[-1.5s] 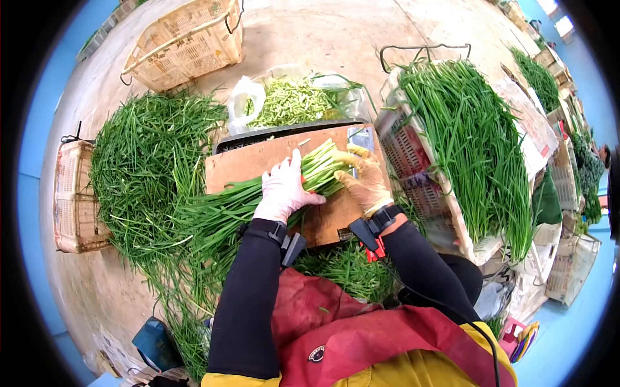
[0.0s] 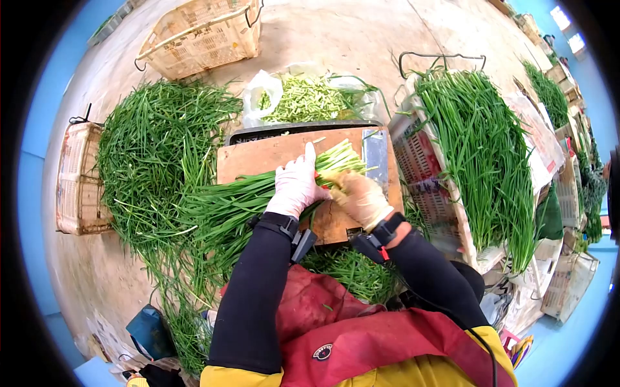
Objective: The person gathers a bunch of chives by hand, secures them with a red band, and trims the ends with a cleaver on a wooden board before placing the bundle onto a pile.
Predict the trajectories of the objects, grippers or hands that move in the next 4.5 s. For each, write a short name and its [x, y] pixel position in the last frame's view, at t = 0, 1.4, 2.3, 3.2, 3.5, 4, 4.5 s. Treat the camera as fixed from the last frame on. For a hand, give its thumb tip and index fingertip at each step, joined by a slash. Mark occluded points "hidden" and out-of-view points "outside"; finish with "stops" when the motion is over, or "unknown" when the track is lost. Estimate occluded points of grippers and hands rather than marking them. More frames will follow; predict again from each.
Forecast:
left hand: [327, 192]/[307, 142] [327, 198]/[312, 156] [325, 191]/[314, 161] [321, 184]/[317, 181] [321, 182]/[317, 178] [318, 170]/[319, 166] [318, 168]/[319, 167]
right hand: [333, 187]/[327, 176] [318, 181]/[317, 176] [323, 186]/[319, 180] [328, 184]/[324, 180] [327, 182]/[324, 177] [325, 182]/[322, 175] [320, 176]/[314, 168]

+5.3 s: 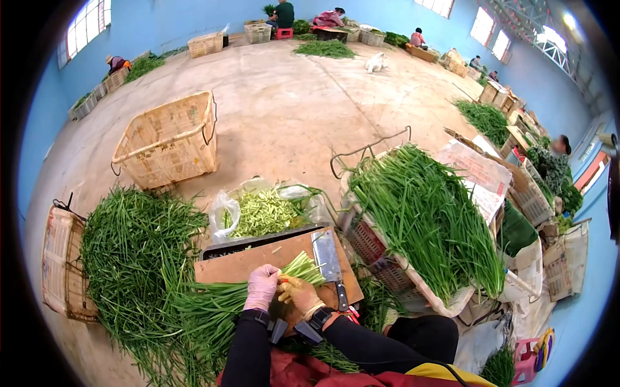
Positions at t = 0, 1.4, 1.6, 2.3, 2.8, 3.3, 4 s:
left hand: [279, 270]/[279, 271] [279, 270]/[279, 270] [278, 271]/[278, 271] [284, 266]/[283, 267] [279, 278]/[284, 266] [278, 293]/[286, 280] [282, 283]/[281, 279]
right hand: [283, 280]/[276, 278] [285, 283]/[278, 284] [287, 286]/[281, 281] [283, 291]/[280, 288] [287, 295]/[279, 289] [299, 294]/[285, 289] [292, 272]/[294, 271]

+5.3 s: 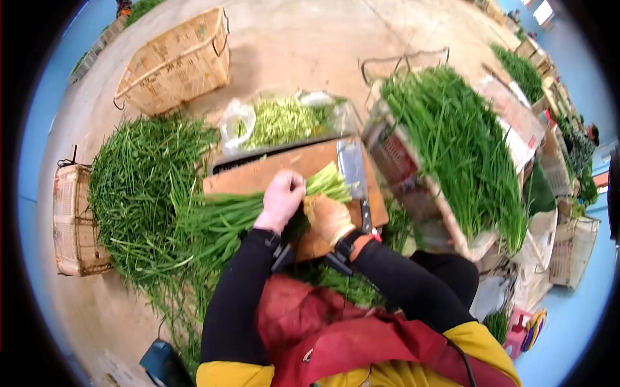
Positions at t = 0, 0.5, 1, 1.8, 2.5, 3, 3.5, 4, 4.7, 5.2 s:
black-handled cleaver: [354, 174] [355, 173] [358, 177] [345, 186] [368, 178] [356, 189] [356, 172] stops
left hand: [302, 184]/[300, 182] [297, 226]/[286, 180] [324, 213]/[307, 156] [323, 203]/[305, 165] [322, 193]/[311, 157] [319, 179]/[313, 166] [328, 191]/[314, 163] [328, 199]/[308, 159] [324, 204]/[309, 161] [323, 203]/[309, 168]
right hand: [306, 208]/[310, 207] [364, 210]/[368, 191] [361, 206]/[364, 190] [362, 221]/[360, 210] [368, 208]/[364, 206] [356, 217]/[357, 220] [357, 186]/[356, 162] [329, 181]/[331, 176] [326, 180]/[331, 178] [325, 173]/[323, 176]

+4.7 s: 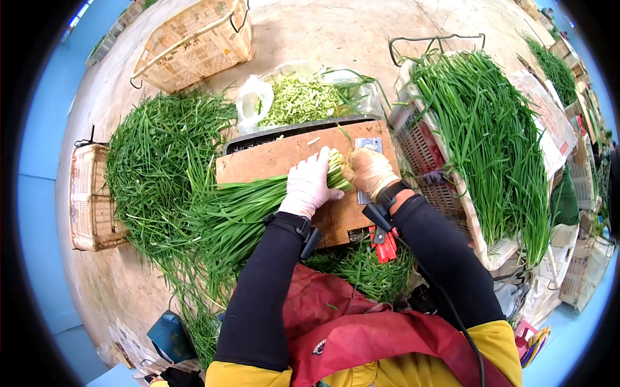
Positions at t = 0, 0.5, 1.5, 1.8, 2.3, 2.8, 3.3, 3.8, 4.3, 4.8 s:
bunch of green chives: [266, 198] [267, 199] [267, 198] [268, 199] [269, 200] [269, 201] [270, 198] [268, 201] [252, 203] [258, 209]
black-handled cleaver: [368, 161] [368, 161] [374, 182] [374, 179] [361, 181] [353, 180] [341, 161] [346, 172] [347, 160] [337, 134]
pale chive end trimmings: hidden hidden hidden hidden hidden hidden [347, 166] [347, 166] [352, 161] [327, 127]
left hand: [339, 193]/[325, 146] [338, 192]/[325, 153] [338, 195]/[323, 149] [339, 197]/[322, 153] [338, 193]/[323, 155] [337, 189]/[325, 162] [335, 186]/[324, 163] [341, 189]/[326, 166] [304, 184]/[275, 134] [273, 215]/[252, 168]
right hand: [343, 168]/[348, 165] [342, 160]/[341, 162] [373, 195]/[387, 168] [375, 200]/[387, 176] [377, 215]/[378, 192] [369, 210]/[371, 206] [357, 196]/[358, 189] [358, 206]/[358, 201] [369, 184]/[371, 177] [372, 124]/[368, 120]

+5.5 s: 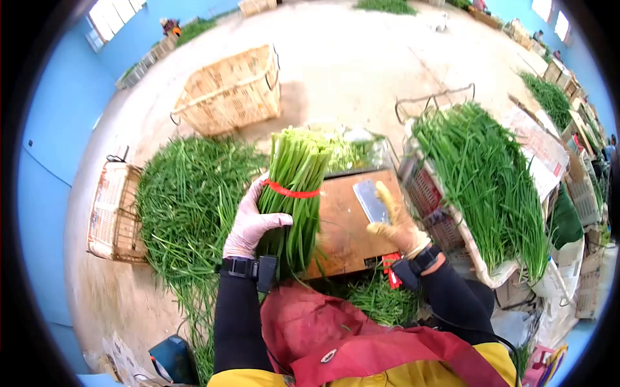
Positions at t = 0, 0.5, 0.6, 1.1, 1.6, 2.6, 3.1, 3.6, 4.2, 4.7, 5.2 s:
bunch of green chives: [293, 208] [360, 262] [361, 264] [286, 254] [275, 279] [306, 276] [232, 282] [250, 320] [538, 322] [518, 380] [522, 384]
red band: [293, 192] [351, 225] [355, 234] [170, 222] [145, 266] [180, 274] [149, 303] [115, 368] [572, 329] hidden hidden
left hand: [293, 219]/[275, 174] [287, 294]/[330, 225] [324, 323]/[356, 255] [232, 278]/[246, 242] [222, 311]/[231, 265] [249, 291]/[259, 263] [213, 308]/[203, 291] [241, 353]/[222, 328] [497, 378]/[540, 354] [480, 349]/[509, 314] [459, 330]/[484, 297]
right hand: [367, 229]/[381, 182] [374, 328]/[406, 244] [375, 314]/[424, 252] [455, 289]/[446, 278] [412, 359]/[452, 306] [415, 322]/[402, 311] [435, 302]/[425, 296] [434, 381]/[471, 338] [539, 349]/[544, 334] outside [490, 348]/[492, 342]

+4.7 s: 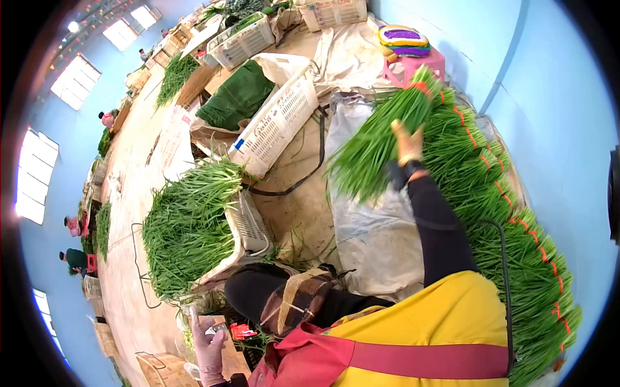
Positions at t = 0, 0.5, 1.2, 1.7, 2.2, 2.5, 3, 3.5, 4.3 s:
bunch of green chives: [384, 134] [392, 119] hidden hidden hidden hidden hidden hidden hidden
red band: hidden hidden hidden [240, 318] [220, 354] [195, 368] [208, 373] [219, 365] [220, 356]
left hand: [222, 332]/[193, 307] [219, 341]/[193, 323] [246, 358]/[238, 354] [244, 360]/[239, 355] [194, 366]/[203, 352] [191, 372]/[194, 363] [185, 382]/[186, 376] [206, 374]/[209, 372] [221, 379]/[222, 377]
right hand: [395, 121]/[418, 119] [328, 209]/[325, 204] [213, 320]/[215, 319] [232, 322]/[235, 316] [215, 362]/[218, 363] [207, 374]/[195, 382] [205, 382]/[208, 383] [212, 366]/[211, 368] [193, 252]/[170, 231]

